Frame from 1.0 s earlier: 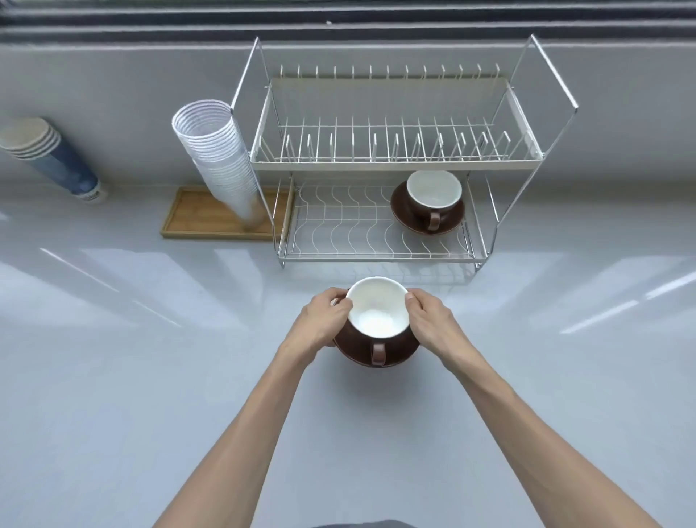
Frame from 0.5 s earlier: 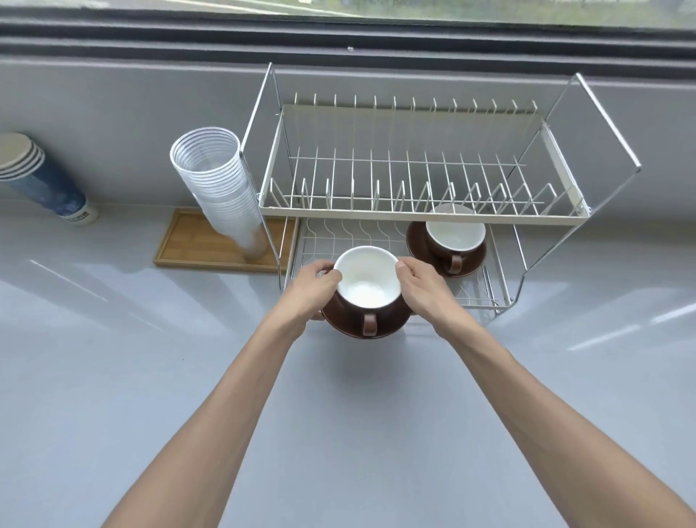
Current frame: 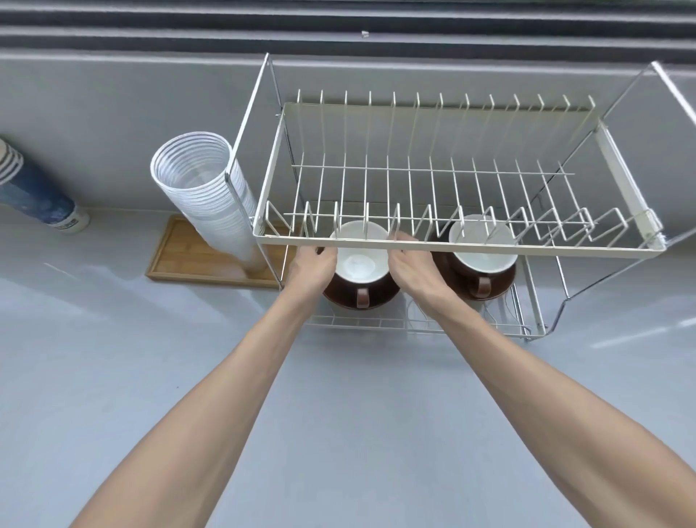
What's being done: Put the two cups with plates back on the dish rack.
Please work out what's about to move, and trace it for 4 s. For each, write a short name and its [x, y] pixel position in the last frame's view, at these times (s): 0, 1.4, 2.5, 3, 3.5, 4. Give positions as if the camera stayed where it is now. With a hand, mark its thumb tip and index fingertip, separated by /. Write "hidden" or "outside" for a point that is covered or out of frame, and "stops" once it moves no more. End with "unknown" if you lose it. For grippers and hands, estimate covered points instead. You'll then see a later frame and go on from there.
left hand: [335, 243]/[336, 249] [433, 287]/[422, 265] [463, 256]/[447, 255] [447, 261]/[427, 253] [352, 246]/[348, 249] [331, 241]/[330, 223]
right hand: [394, 238]/[382, 252] [499, 280]/[478, 266] [519, 254]/[506, 260] [506, 254]/[505, 262] [408, 249]/[418, 227] [393, 236]/[388, 232]

